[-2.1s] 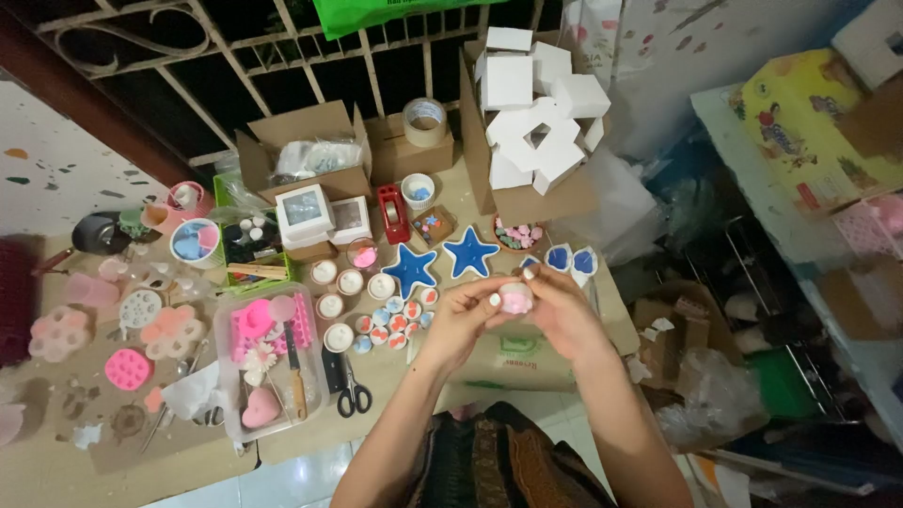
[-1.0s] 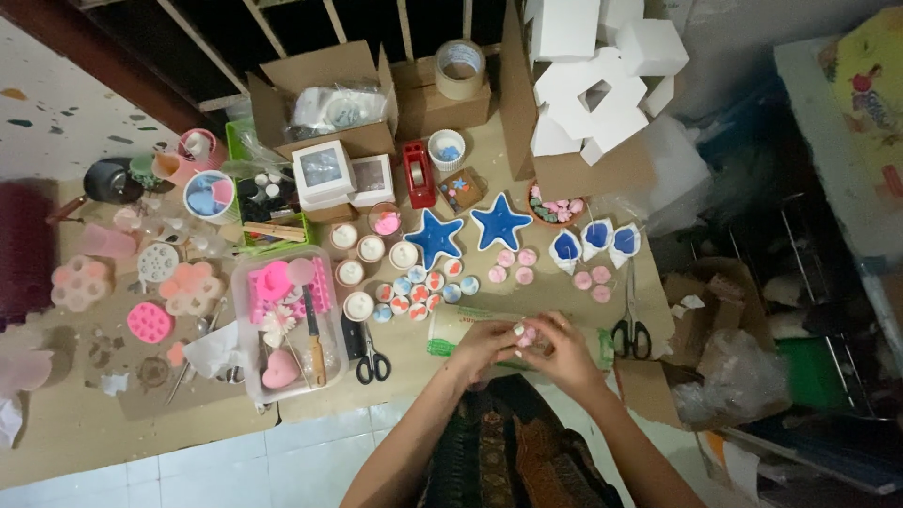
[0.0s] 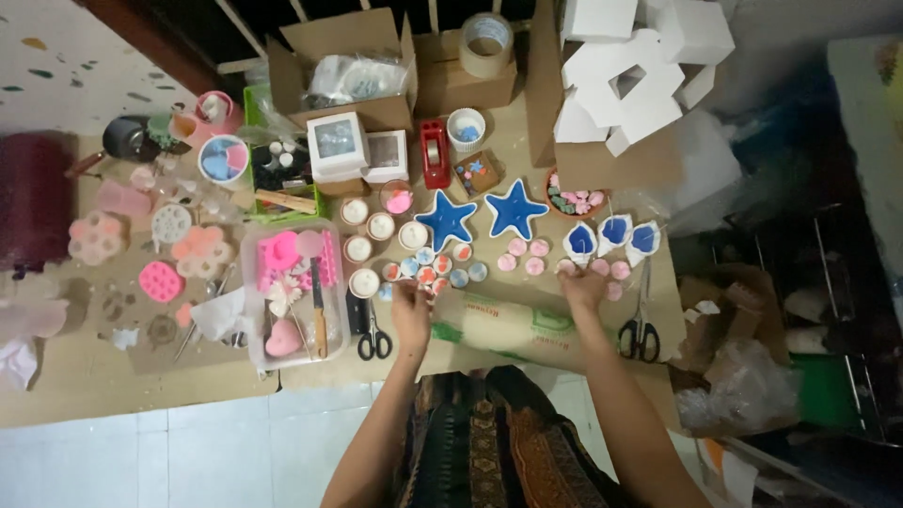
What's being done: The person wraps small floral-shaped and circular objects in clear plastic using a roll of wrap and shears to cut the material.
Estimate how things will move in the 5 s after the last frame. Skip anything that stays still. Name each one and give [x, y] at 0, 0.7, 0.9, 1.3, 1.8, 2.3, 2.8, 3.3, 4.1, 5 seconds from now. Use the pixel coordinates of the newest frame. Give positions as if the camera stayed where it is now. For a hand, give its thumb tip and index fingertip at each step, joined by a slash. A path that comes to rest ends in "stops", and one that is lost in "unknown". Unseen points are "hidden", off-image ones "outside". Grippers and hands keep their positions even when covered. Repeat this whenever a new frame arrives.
pink flower-shaped candle: [614, 291] [614, 291] [614, 291] [614, 291] [614, 291] [614, 291] [614, 291] [614, 291] [605, 286] [509, 312]
left hand: [422, 287]/[421, 288] [483, 351]/[474, 320] [490, 353]/[483, 326] [485, 327]/[487, 322] [473, 316]/[480, 302] [486, 324]/[488, 301] [494, 311]/[497, 303] [489, 315]/[494, 309] [487, 345]/[494, 340] [499, 312]/[510, 307]
right hand: [562, 273]/[572, 276] [598, 339]/[596, 347] [599, 335]/[592, 343] [602, 331]/[593, 339] [520, 324]/[516, 315] [510, 311]/[513, 306] [514, 311]/[517, 302] [522, 328]/[519, 320] [599, 298]/[614, 291] [521, 298]/[506, 297]

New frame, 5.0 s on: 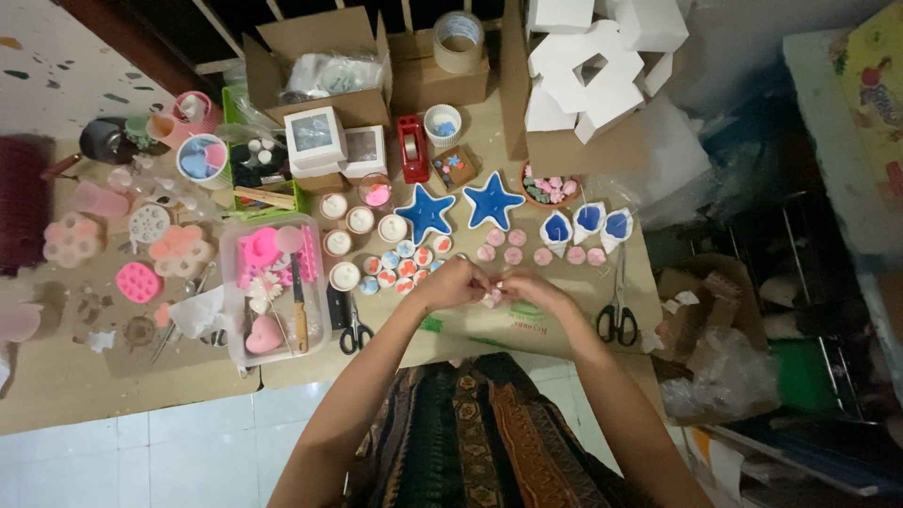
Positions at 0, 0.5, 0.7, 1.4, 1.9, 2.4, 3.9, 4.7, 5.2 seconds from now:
pink flower-shaped candle: [491, 296] [490, 299] [491, 297] [490, 305] [487, 307] [490, 304] [490, 300] [483, 291] [500, 258]
large black-handled shears: [617, 309] [617, 309] [617, 309] [617, 309] [617, 309] [619, 313] [561, 350] [501, 352] [625, 326]
left hand: [479, 294]/[490, 288] [473, 278]/[480, 273] [480, 275]/[486, 273] [483, 280]/[487, 277] [486, 299]/[491, 294] [484, 296]/[484, 296] [488, 292]/[496, 287] [483, 282]/[489, 281] [484, 253]/[494, 252]
right hand: [503, 283]/[488, 283] [501, 310]/[478, 290] [492, 317]/[493, 269] [489, 318]/[484, 292] [488, 320]/[492, 285] [606, 330]/[624, 328] [572, 371]/[587, 338] [513, 379]/[525, 370] [608, 332]/[627, 339]

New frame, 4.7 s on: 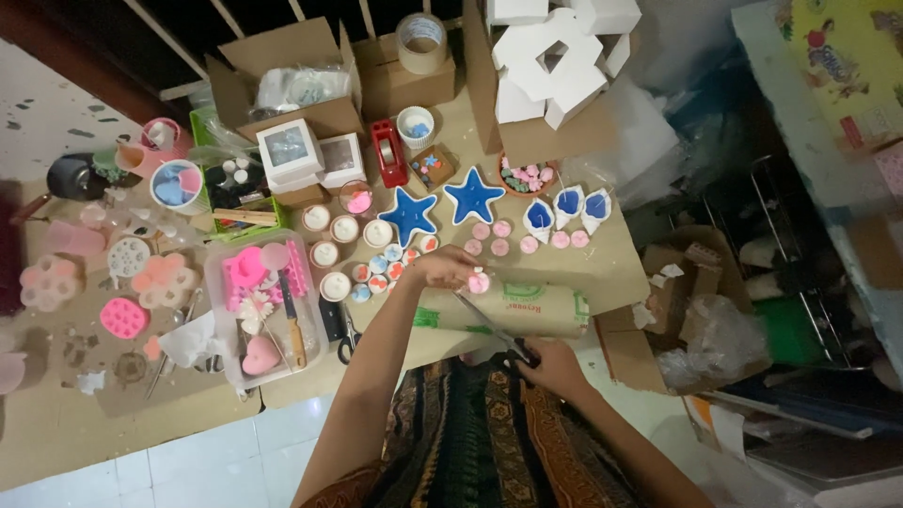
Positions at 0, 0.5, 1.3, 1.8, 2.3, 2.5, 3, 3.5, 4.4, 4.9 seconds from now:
pink flower-shaped candle: [478, 282] [491, 247] [512, 258] [518, 261] [530, 266] [531, 274] [519, 279] [533, 291] [552, 305] [544, 309]
large black-handled shears: [502, 336] [620, 298] [676, 298] stops
left hand: [478, 274]/[483, 273] [475, 244]/[485, 242] [495, 239]/[520, 238] [500, 239]/[516, 231] [516, 251]/[536, 243] [545, 312]/[553, 249] [536, 314]/[542, 255] [546, 326]/[553, 269] [551, 325]/[577, 270] [546, 334]/[568, 287]
right hand: [517, 365]/[528, 355] [604, 309]/[623, 314] [566, 272]/[567, 275] [548, 274]/[551, 268] [556, 279]/[555, 279] [549, 277]/[553, 277] [569, 312]/[566, 275] [551, 296]/[551, 286] [587, 300]/[583, 285] [581, 289]/[584, 287]

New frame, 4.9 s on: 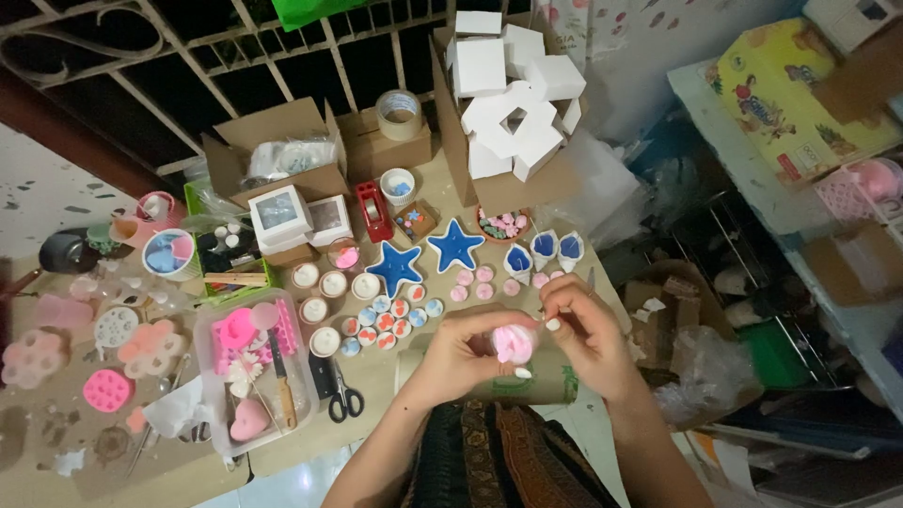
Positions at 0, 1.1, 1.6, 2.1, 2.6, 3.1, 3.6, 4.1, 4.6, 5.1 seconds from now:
pink flower-shaped candle: [512, 343] [525, 315] [550, 292] [529, 301] [533, 315] [520, 293] [529, 296] [505, 314] [534, 317] [512, 295]
left hand: [517, 367]/[531, 321] [525, 341]/[546, 277] [536, 326]/[531, 272] [508, 306]/[517, 285] [512, 313]/[522, 291] [506, 289]/[512, 274] [535, 315]/[534, 283] [513, 330]/[504, 300] [423, 359]/[411, 339] [391, 390]/[383, 380]
right hand: [544, 322]/[547, 320] [538, 338]/[540, 294] [531, 306]/[564, 284] [566, 309]/[572, 266] [550, 294]/[546, 294] [539, 280]/[524, 278] [549, 287]/[551, 271] [499, 340]/[506, 299] [524, 325]/[535, 312] [518, 316]/[525, 293]

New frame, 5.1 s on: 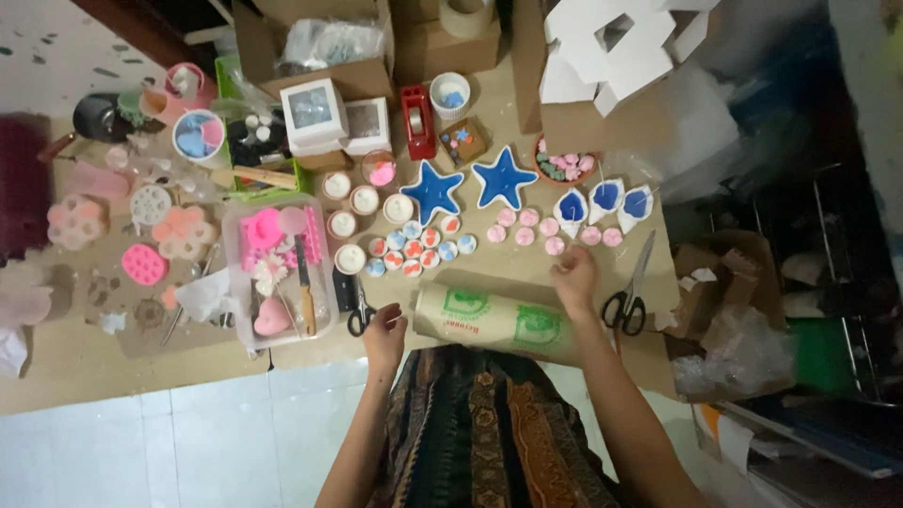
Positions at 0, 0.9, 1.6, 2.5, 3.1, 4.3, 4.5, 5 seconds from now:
roll of clear plastic wrap: [499, 323] [486, 318] [487, 317] [485, 316] [485, 315] [483, 314] [487, 317] [490, 306]
left hand: [402, 318]/[396, 305] [400, 316]/[398, 314] [405, 318]/[396, 316] [404, 319]/[394, 315] [405, 317]/[396, 313] [563, 289]/[569, 282] [570, 299]/[575, 294] [564, 282]/[569, 277]
right hand: [550, 268]/[564, 245] [560, 313]/[569, 292] [563, 301]/[565, 297] [561, 291]/[560, 287] [565, 299]/[567, 297] [610, 275]/[615, 264] [605, 254]/[623, 228] [594, 245]/[609, 233]

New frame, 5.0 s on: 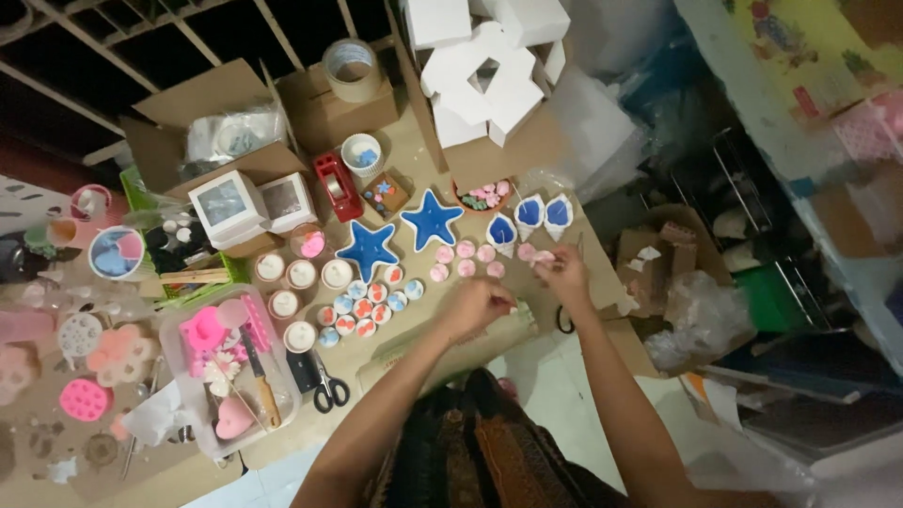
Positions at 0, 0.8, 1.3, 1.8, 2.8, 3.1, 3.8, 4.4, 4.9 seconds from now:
pink flower-shaped candle: [543, 258] [495, 312] [502, 320] [504, 321] [498, 312] [496, 312] [497, 309] [495, 305] [489, 257]
large black-handled shears: [570, 306] [570, 306] [570, 306] [570, 306] [578, 328] [586, 354] [552, 357] [516, 368] [573, 311]
left hand: [508, 310]/[512, 304] [497, 301]/[502, 295] [499, 299]/[501, 300] [498, 310]/[502, 304] [498, 310]/[497, 301] [497, 311]/[497, 299] [494, 308]/[497, 297] [491, 303]/[496, 294] [476, 253]/[491, 255]
right hand: [536, 266]/[548, 251] [512, 298]/[501, 306] [500, 336]/[500, 308] [501, 334]/[503, 316] [585, 353]/[587, 339] [603, 381]/[612, 343] [573, 383]/[577, 353] [525, 388]/[534, 384] [564, 333]/[581, 344]

